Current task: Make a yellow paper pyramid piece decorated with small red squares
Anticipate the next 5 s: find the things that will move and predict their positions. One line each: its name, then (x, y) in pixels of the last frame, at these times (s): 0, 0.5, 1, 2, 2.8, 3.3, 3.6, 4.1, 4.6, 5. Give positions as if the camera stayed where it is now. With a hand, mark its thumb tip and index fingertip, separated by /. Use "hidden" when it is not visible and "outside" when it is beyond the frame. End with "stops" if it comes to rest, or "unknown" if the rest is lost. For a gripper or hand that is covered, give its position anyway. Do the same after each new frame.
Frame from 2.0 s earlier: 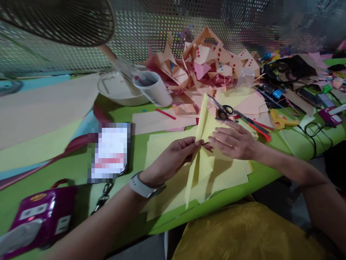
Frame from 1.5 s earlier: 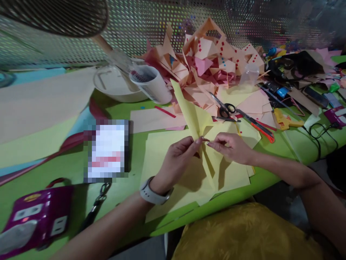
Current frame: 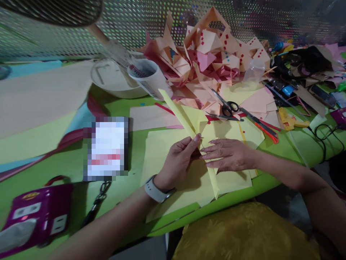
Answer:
folded yellow paper piece: (197, 133) (193, 131) (192, 131) (192, 131) (192, 133) (192, 132) (186, 132) (190, 133) (191, 132) (192, 129)
left hand: (207, 135)/(200, 150) (201, 134)/(196, 145) (200, 134)/(198, 143) (201, 135)/(204, 143) (212, 146)/(209, 140) (210, 143)/(204, 143) (205, 139)/(198, 147) (208, 143)/(200, 149) (208, 142)/(198, 148) (214, 149)/(206, 140)
right hand: (213, 171)/(206, 168) (214, 169)/(207, 167) (212, 165)/(210, 162) (208, 153)/(217, 159) (207, 151)/(219, 158) (208, 152)/(215, 150) (209, 148)/(216, 144) (207, 151)/(213, 153) (213, 145)/(220, 155) (213, 144)/(222, 152)

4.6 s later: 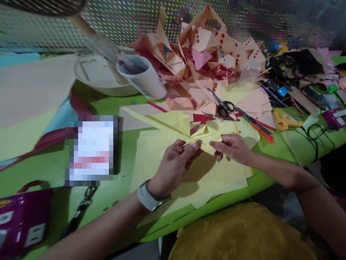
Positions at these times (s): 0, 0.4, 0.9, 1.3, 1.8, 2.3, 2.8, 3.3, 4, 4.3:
folded yellow paper piece: (185, 131) (187, 129) (185, 129) (205, 119) (205, 133) (190, 163) (187, 158) (197, 137) (192, 143) (190, 139)
left hand: (203, 142)/(193, 149) (210, 149)/(202, 140) (216, 153)/(212, 145) (208, 148)/(205, 138) (192, 144)/(192, 149) (190, 154)/(190, 157) (186, 140)/(182, 145) (207, 138)/(211, 140) (201, 135)/(201, 138) (200, 135)/(199, 138)
right hand: (208, 145)/(215, 155) (208, 144)/(218, 152) (206, 147)/(211, 155) (209, 145)/(214, 161) (218, 171)/(222, 170) (212, 165)/(216, 166) (205, 165)/(225, 165) (204, 154)/(207, 153) (212, 163)/(201, 168) (208, 166)/(202, 165)

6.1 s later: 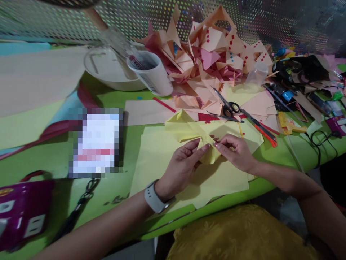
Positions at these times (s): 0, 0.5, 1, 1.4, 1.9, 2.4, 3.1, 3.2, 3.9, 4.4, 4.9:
folded yellow paper piece: (194, 134) (191, 135) (191, 135) (184, 133) (183, 133) (183, 134) (184, 136) (184, 136) (180, 136) (176, 137) (191, 135)
left hand: (214, 146)/(214, 138) (214, 146)/(213, 143) (213, 145)/(211, 143) (209, 142)/(209, 141) (210, 141)/(209, 139) (210, 140)/(209, 137) (213, 146)/(210, 143) (213, 144)/(210, 143) (209, 140)/(207, 139) (206, 139)/(205, 137) (212, 142)/(209, 142)
right hand: (214, 145)/(221, 151) (213, 148)/(219, 155) (211, 149)/(218, 153) (206, 155)/(215, 161) (206, 153)/(213, 160) (209, 151)/(215, 158) (207, 156)/(211, 162) (207, 155)/(212, 161) (208, 150)/(215, 157) (205, 159)/(214, 159) (212, 153)/(217, 157)

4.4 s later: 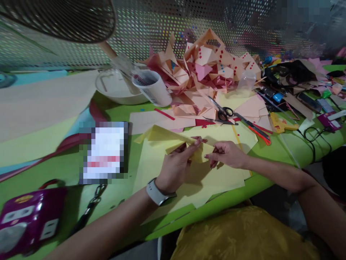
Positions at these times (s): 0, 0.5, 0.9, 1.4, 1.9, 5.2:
folded yellow paper piece: (174, 141) (188, 139) (200, 157) (223, 168) (229, 157) (205, 149)
left hand: (202, 141)/(201, 139) (207, 142)/(205, 144) (207, 163)/(208, 162) (177, 138)/(202, 151) (224, 199)/(231, 162) (191, 117)/(193, 114)
right hand: (201, 159)/(211, 160) (207, 152)/(213, 157) (223, 135)/(215, 116) (213, 138)/(215, 141) (221, 118)/(221, 127) (223, 114)/(223, 114)

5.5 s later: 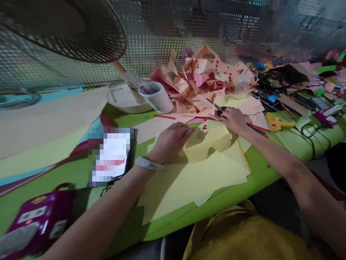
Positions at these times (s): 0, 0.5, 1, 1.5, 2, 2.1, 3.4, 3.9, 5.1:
folded yellow paper piece: (207, 144) (207, 144) (207, 144) (207, 144) (207, 144) (207, 144) (207, 144) (207, 147) (181, 123)
wide red paper strip: (208, 118) (208, 118) (208, 118) (208, 118) hidden hidden (206, 116) (228, 109) (211, 143)
left hand: (193, 130)/(194, 134) (197, 142)/(198, 139) (192, 149)/(197, 134) (188, 150)/(196, 137) (187, 148)/(197, 136) (188, 147)/(197, 134) (197, 118)/(197, 112) (204, 169)/(203, 141) (190, 158)/(209, 149)
right hand: (221, 118)/(221, 119) (219, 122)/(221, 120) (228, 114)/(229, 114) (232, 124)/(229, 121) (227, 115)/(226, 114) (227, 117)/(228, 119) (228, 110)/(227, 110) (246, 108)/(247, 111) (225, 145)/(225, 147)

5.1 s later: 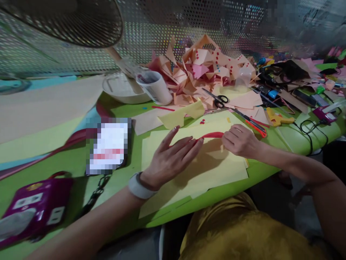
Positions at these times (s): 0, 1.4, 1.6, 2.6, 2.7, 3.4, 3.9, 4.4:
wide red paper strip: (211, 135) (202, 148) (202, 146) (198, 146) (198, 146) (199, 146) (203, 146) (203, 146)
left hand: (190, 150)/(209, 141) (194, 151)/(194, 154) (193, 151)/(193, 154) (218, 180)/(214, 147) (218, 180)/(212, 145) (217, 178)/(211, 145) stops
right hand: (225, 138)/(225, 140) (213, 146)/(217, 147) (214, 145)/(218, 146) (216, 143)/(219, 144) (216, 144)/(219, 144) (218, 144)/(221, 144) (210, 155)/(208, 141) (207, 172)/(205, 145)

